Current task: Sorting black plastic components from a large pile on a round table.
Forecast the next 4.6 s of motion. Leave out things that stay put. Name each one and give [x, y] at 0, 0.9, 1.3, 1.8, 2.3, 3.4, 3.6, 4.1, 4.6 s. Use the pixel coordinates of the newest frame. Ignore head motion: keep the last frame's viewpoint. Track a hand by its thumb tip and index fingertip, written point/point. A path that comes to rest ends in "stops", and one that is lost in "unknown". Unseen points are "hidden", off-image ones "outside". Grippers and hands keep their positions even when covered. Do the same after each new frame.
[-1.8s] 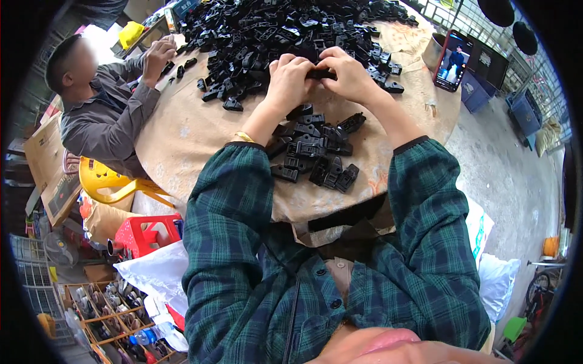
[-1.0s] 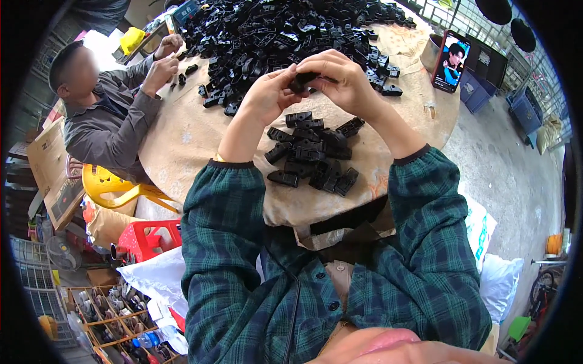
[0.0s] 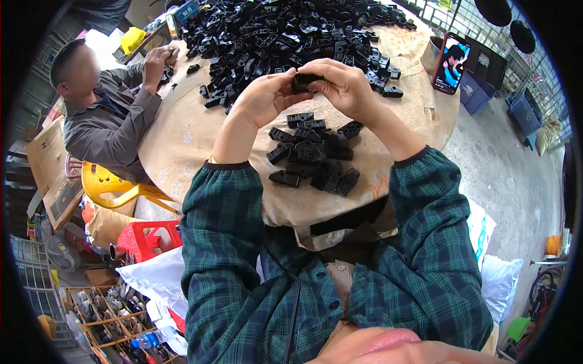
black plastic component: hidden hidden hidden hidden [318, 75] [278, 73] [287, 70] [283, 79] [287, 71]
left hand: [287, 68]/[303, 75] [309, 88]/[307, 80] [304, 75]/[311, 71] [314, 86]/[315, 77] [320, 91]/[316, 75] [277, 76]/[278, 68] [287, 80]/[285, 67] [290, 74]/[289, 68] [285, 79]/[283, 65]
right hand: [312, 83]/[303, 69] [313, 79]/[307, 64] [312, 85]/[303, 70] [333, 61]/[325, 54] [329, 79]/[324, 64] [303, 60]/[300, 52] [296, 63]/[293, 67] [291, 80]/[298, 82] [298, 79]/[295, 68]

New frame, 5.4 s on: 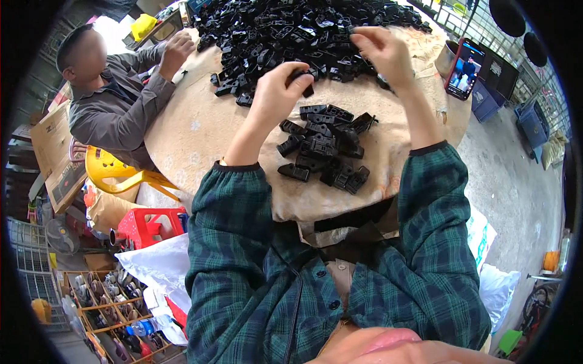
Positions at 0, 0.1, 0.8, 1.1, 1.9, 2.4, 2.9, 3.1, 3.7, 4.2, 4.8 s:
black plastic component: [302, 81] [309, 92] hidden hidden hidden hidden hidden hidden hidden hidden hidden
black plastic component: hidden hidden [350, 58] [327, 71] [314, 62] [316, 59] [308, 63] [314, 60] [344, 108] hidden hidden
black plastic component: hidden hidden hidden hidden hidden hidden hidden hidden hidden [346, 65] [314, 64]
left hand: [308, 77]/[305, 67] [318, 95]/[312, 79] [302, 94]/[299, 77] [325, 89]/[317, 73] [313, 69]/[318, 65] [314, 65]/[314, 53] [306, 58]/[314, 56] [319, 57]/[320, 48] [352, 125]/[353, 104] [273, 79]/[272, 73] [307, 74]/[298, 68]
right hand: [353, 43]/[353, 36] [361, 52]/[361, 43] [340, 61]/[348, 54] [333, 73]/[335, 65] [319, 67]/[320, 58] [327, 64]/[323, 52] [316, 74]/[316, 48] [317, 77]/[311, 50] [373, 69]/[377, 65] [347, 70]/[347, 54] [327, 70]/[323, 52]

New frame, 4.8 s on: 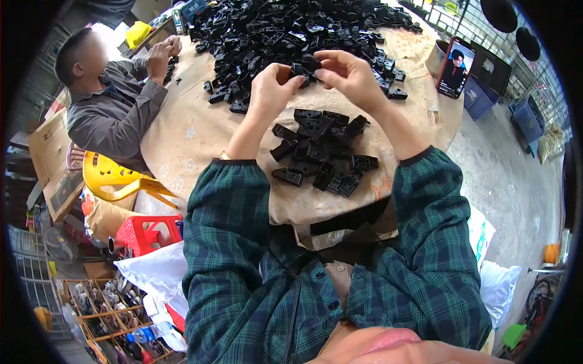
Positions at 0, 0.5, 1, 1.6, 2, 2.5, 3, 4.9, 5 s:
black plastic component: [306, 68] [310, 66] [311, 65] [309, 103] hidden hidden hidden hidden hidden
black plastic component: hidden hidden hidden hidden hidden [280, 62] [316, 79] [325, 105] [328, 114]
left hand: [300, 78]/[291, 73] [303, 73]/[305, 65] [307, 70]/[309, 61] [320, 109]/[321, 94] [288, 80]/[303, 68] [291, 59]/[285, 50] [319, 83]/[318, 72] [334, 111]/[335, 82] [337, 119]/[340, 91]
right hand: [319, 74]/[315, 56] [318, 69]/[316, 56] [320, 75]/[318, 56] [365, 60]/[372, 52] [354, 80]/[356, 71] [375, 84]/[379, 76] [335, 70]/[326, 57] [355, 65]/[355, 56] [353, 72]/[354, 61]

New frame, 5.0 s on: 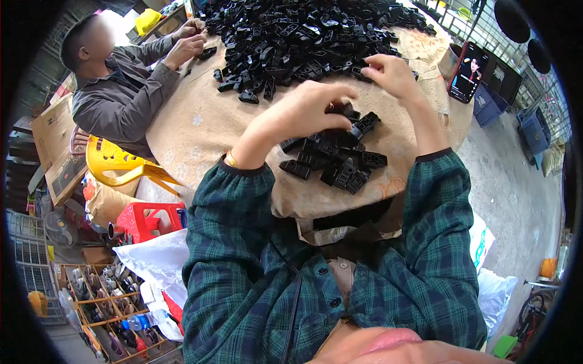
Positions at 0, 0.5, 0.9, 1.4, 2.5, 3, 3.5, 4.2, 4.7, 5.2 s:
black plastic component: hidden [311, 72] [339, 76] [330, 60] [329, 62] [329, 64] [349, 107] hidden hidden hidden
black plastic component: hidden hidden hidden hidden hidden hidden hidden [360, 64] [330, 63] [324, 60]
left hand: [348, 115]/[352, 87] [309, 78]/[307, 67] [337, 94]/[332, 74] [329, 69]/[328, 50] [335, 70]/[328, 52] [336, 66]/[337, 60] [346, 101]/[343, 95] [329, 83]/[329, 79] [325, 76]/[324, 58] [322, 65]/[316, 53]
right hand: [365, 69]/[366, 58] [377, 70]/[381, 64] [345, 80]/[352, 72] [343, 57]/[334, 59] [328, 80]/[342, 73] [323, 84]/[322, 69] [399, 97]/[400, 77] [367, 68]/[359, 59] [328, 66]/[323, 60] [339, 58]/[330, 43]

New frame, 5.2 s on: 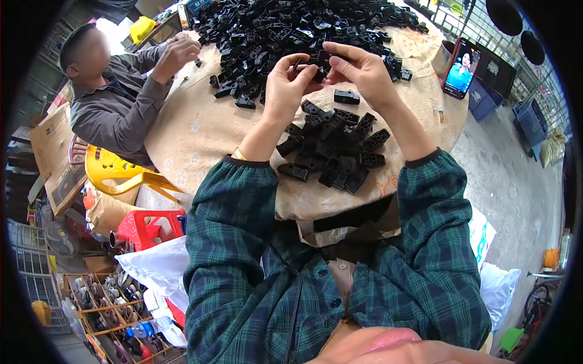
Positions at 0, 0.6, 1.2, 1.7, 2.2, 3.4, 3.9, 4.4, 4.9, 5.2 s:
black plastic component: [317, 64] [319, 63] [321, 63] [317, 67] [311, 86] hidden hidden hidden hidden hidden
black plastic component: hidden hidden hidden hidden hidden [307, 73] [323, 62] [325, 65] [314, 64] [316, 63]
left hand: [315, 69]/[309, 57] [315, 71]/[316, 60] [318, 72]/[319, 61] [315, 67]/[316, 59] [327, 92]/[322, 77] [305, 76]/[305, 66] [315, 69]/[315, 57] [322, 74]/[318, 59] [316, 66]/[317, 58] [314, 63]/[317, 52]
right hand: [332, 61]/[322, 47] [330, 71]/[323, 54] [331, 69]/[326, 53] [328, 77]/[324, 61] [367, 49]/[372, 36] [347, 68]/[341, 56] [346, 53]/[335, 44] [338, 60]/[330, 61] [324, 68]/[320, 62] [326, 71]/[319, 60]

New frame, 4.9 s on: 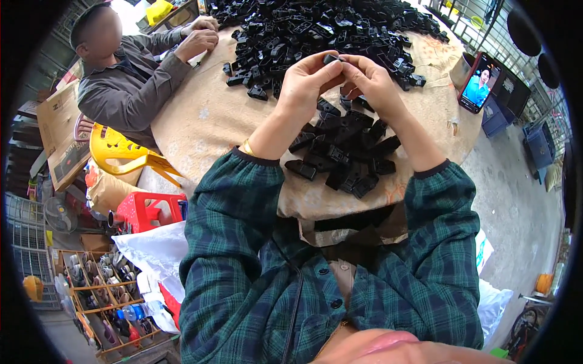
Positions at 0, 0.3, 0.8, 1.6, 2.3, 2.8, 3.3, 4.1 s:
black plastic component: hidden hidden [392, 75] [338, 60] [341, 59] [338, 63] [349, 98] hidden
left hand: [336, 63]/[337, 55] [334, 59]/[338, 49] [326, 81]/[332, 70] [328, 58]/[332, 49] [333, 67]/[336, 55] [340, 65]/[339, 55] [362, 109]/[361, 91] [278, 65]/[270, 64]
right hand: [344, 66]/[340, 60] [345, 70]/[339, 58] [402, 73]/[397, 61] [351, 72]/[346, 51] [353, 70]/[348, 50] [346, 77]/[345, 56] [412, 71]/[409, 58] [373, 65]/[370, 59]

